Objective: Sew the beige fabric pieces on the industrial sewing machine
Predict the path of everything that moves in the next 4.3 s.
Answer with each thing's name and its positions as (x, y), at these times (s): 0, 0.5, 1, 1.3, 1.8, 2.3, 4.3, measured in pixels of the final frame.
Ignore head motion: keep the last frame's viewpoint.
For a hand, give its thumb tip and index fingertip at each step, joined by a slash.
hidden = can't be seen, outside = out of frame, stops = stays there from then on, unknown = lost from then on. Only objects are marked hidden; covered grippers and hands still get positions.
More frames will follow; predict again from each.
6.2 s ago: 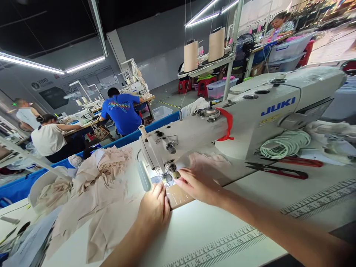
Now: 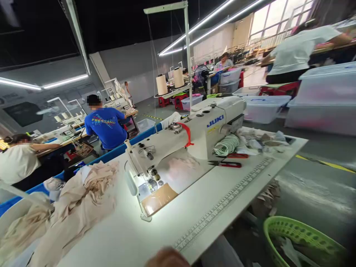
small sheer pale pink fabric piece: hidden (182, 166) (181, 175) (158, 201) (147, 203) (146, 204) (152, 203)
beige fabric panel: hidden hidden hidden hidden hidden (81, 226) (129, 234)

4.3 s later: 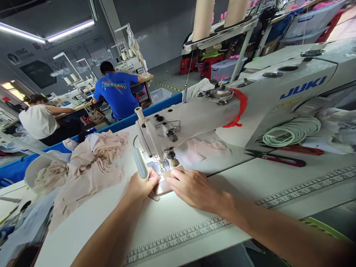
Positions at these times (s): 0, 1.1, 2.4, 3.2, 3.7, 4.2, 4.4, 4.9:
small sheer pale pink fabric piece: (162, 185) (164, 182) (160, 175) (159, 178) (156, 176) (159, 187) (158, 190) (154, 202)
beige fabric panel: (135, 208) (125, 207) (128, 193) hidden hidden (137, 216) (118, 242) (107, 241)
left hand: (155, 177)/(155, 181) (160, 191)/(168, 180) (159, 182)/(164, 172) unknown
right hand: (176, 184)/(174, 187) (175, 182)/(168, 181) (172, 158)/(174, 163) (167, 177)/(167, 176) (161, 188)/(155, 178) (166, 186)/(161, 185) (167, 187)/(166, 189) (173, 200)/(175, 199)

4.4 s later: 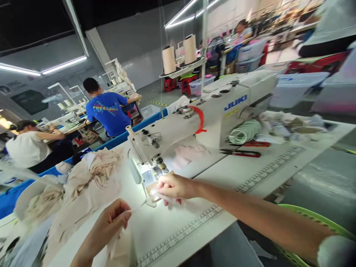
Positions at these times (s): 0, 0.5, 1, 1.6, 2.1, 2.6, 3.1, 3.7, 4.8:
small sheer pale pink fabric piece: (153, 196) (151, 209) (148, 194) (153, 190) (152, 192) (154, 194) (157, 191) (155, 191) (155, 185)
beige fabric panel: (120, 245) (108, 254) (93, 254) (101, 227) stops
beige fabric panel: hidden hidden hidden (99, 201) (118, 232) (139, 216) (141, 216) (139, 213) (130, 204)
left hand: (131, 209)/(129, 214) (116, 209)/(116, 210) (96, 229)/(108, 213) (103, 189)/(105, 191) (124, 204)/(125, 212) (150, 187)/(150, 195) (150, 187)/(150, 190) (149, 185)/(150, 187) (156, 190)/(159, 181)
right hand: (160, 191)/(160, 194) (167, 203)/(168, 202) (160, 181)/(162, 189) (164, 180)/(161, 185) (163, 194)/(164, 196) (160, 194)/(163, 195) (166, 186)/(168, 190) (167, 189)/(163, 190) (171, 172)/(172, 178)

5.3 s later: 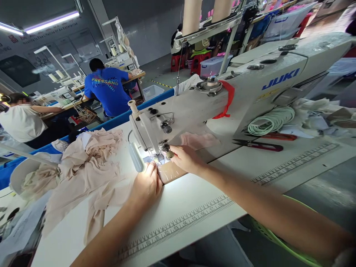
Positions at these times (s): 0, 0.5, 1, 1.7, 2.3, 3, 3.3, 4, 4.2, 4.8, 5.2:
small sheer pale pink fabric piece: (156, 171) (154, 170) (138, 186) outside hidden hidden hidden hidden hidden hidden hidden
beige fabric panel: (98, 211) (98, 213) (106, 213) outside hidden hidden hidden hidden hidden hidden hidden
beige fabric panel: (127, 191) (125, 191) (128, 192) outside hidden hidden hidden hidden hidden hidden hidden
small sheer pale pink fabric piece: hidden hidden hidden hidden hidden (178, 146) (192, 143) (191, 144) (192, 143) (160, 194) (154, 187)
beige fabric panel: hidden hidden hidden hidden hidden hidden hidden hidden (90, 184) (93, 184) (103, 201)
left hand: (157, 176)/(161, 167) (156, 173)/(161, 163) (130, 171)/(129, 171) outside outside/(131, 265) (187, 167)/(190, 162) (188, 142)/(189, 142) (128, 178)/(130, 179) (107, 176)/(110, 175) (98, 175)/(102, 174) (120, 179)/(121, 183)
right hand: (167, 150)/(170, 157) (166, 151)/(171, 158) (152, 202)/(144, 185) outside outside (199, 142)/(198, 145) (202, 140)/(201, 141) (197, 143)/(201, 145) (201, 141)/(201, 143) (164, 202)/(156, 191) (158, 191)/(156, 185)

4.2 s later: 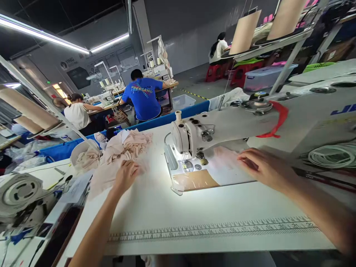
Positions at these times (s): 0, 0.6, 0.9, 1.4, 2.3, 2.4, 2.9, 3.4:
small sheer pale pink fabric piece: (228, 159) (188, 199) (181, 191) (183, 182) (184, 183) (184, 183) (187, 180) (184, 177)
beige fabric panel: (125, 172) (128, 173) (136, 188) (156, 189) (155, 188) (155, 188) (148, 188) (149, 186)
left hand: (138, 170)/(140, 170) (133, 167)/(136, 167) (151, 174)/(151, 178) (178, 175)/(177, 178) unknown
right hand: (241, 159)/(240, 161) (192, 207)/(184, 195) (185, 196)/(183, 190) (189, 186)/(190, 185) (192, 184)/(190, 184) (192, 184)/(191, 185) (198, 175)/(197, 180) (202, 172)/(201, 177)

